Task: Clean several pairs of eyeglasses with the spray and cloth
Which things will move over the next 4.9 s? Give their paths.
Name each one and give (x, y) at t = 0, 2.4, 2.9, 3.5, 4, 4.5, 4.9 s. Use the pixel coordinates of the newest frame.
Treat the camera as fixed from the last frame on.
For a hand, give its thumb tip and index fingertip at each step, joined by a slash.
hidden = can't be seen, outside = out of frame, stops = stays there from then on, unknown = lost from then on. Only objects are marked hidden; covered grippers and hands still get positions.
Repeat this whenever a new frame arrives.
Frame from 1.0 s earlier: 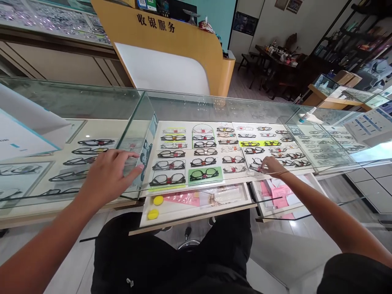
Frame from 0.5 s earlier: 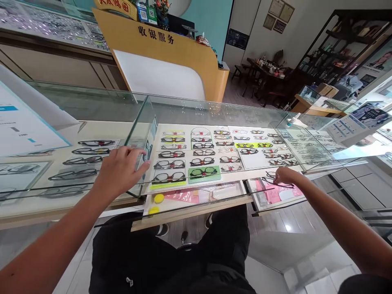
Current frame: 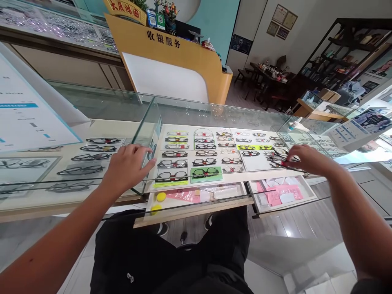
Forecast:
black eyeglasses with red tag: (282, 161) (257, 155) stops
dark eyeglasses with orange-red tag: hidden hidden (250, 149) (249, 147) (259, 168) (273, 183) (290, 158)
right hand: (285, 164)/(286, 164) (249, 156)/(245, 151) (247, 152)/(247, 152) (247, 148)/(247, 148) (259, 169)/(261, 171) (281, 185)/(277, 184) (293, 162)/(290, 161)

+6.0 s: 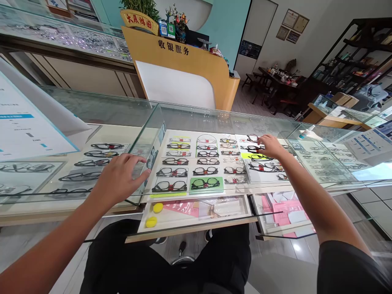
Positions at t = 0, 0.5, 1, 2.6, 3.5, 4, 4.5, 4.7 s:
clear-framed eyeglasses: (247, 140) (247, 140) (247, 140) (247, 140) (247, 144) (254, 158) (265, 179) (272, 198)
left hand: (148, 169)/(145, 164) (148, 169)/(144, 163) (148, 169)/(145, 163) (171, 143)/(165, 146) (171, 143)/(165, 146) (170, 145)/(166, 146) stops

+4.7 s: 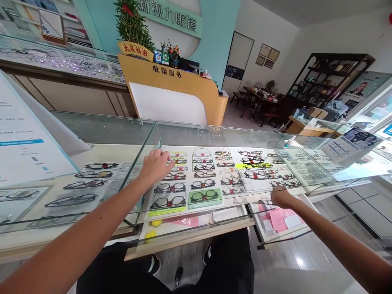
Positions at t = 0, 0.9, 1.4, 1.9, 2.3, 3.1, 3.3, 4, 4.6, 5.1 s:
clear-framed eyeglasses: (268, 204) (248, 140) (243, 144) stops
two thin-framed eyeglasses with red tags: (232, 185) (232, 185) (232, 185) (232, 185) (232, 185) (232, 185) (232, 185) hidden hidden (214, 224)
right hand: (272, 199)/(273, 201) (254, 144)/(253, 146) (247, 148)/(247, 149) (249, 145)/(247, 143) (235, 225)/(231, 217) (234, 194)/(233, 193) (232, 192)/(232, 187) unknown

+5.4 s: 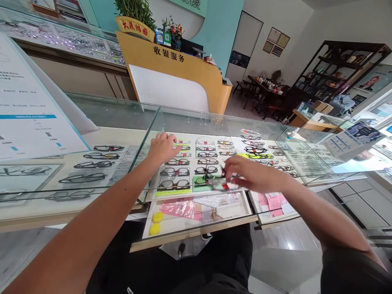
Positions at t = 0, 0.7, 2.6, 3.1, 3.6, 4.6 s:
two thin-framed eyeglasses with red tags: (219, 178) (228, 156) stops
left hand: (179, 146)/(175, 143) (179, 146)/(176, 143) (176, 146)/(172, 145) (177, 145)/(172, 145) (178, 145)/(173, 145) (182, 147)/(182, 148)
right hand: (229, 183)/(227, 187) (232, 158)/(230, 158) unknown

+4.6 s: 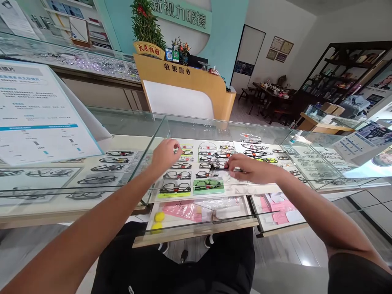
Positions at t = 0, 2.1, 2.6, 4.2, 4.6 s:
thin dark-rimmed eyeglasses: (219, 167) (223, 142) stops
left hand: (181, 150)/(181, 152) (254, 258)/(256, 256) (179, 200)/(181, 186) unknown
right hand: (230, 174)/(232, 178) (226, 148)/(226, 148) (226, 147)/(225, 144) unknown

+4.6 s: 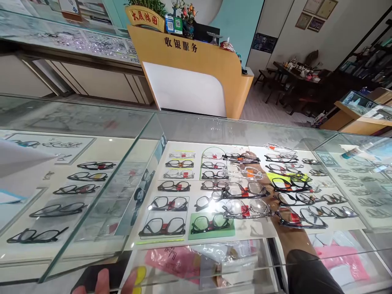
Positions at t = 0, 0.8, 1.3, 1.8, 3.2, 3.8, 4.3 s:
patterned eyeglasses with yellow tag: hidden hidden (191, 243) outside (236, 142) (238, 146) (243, 153)

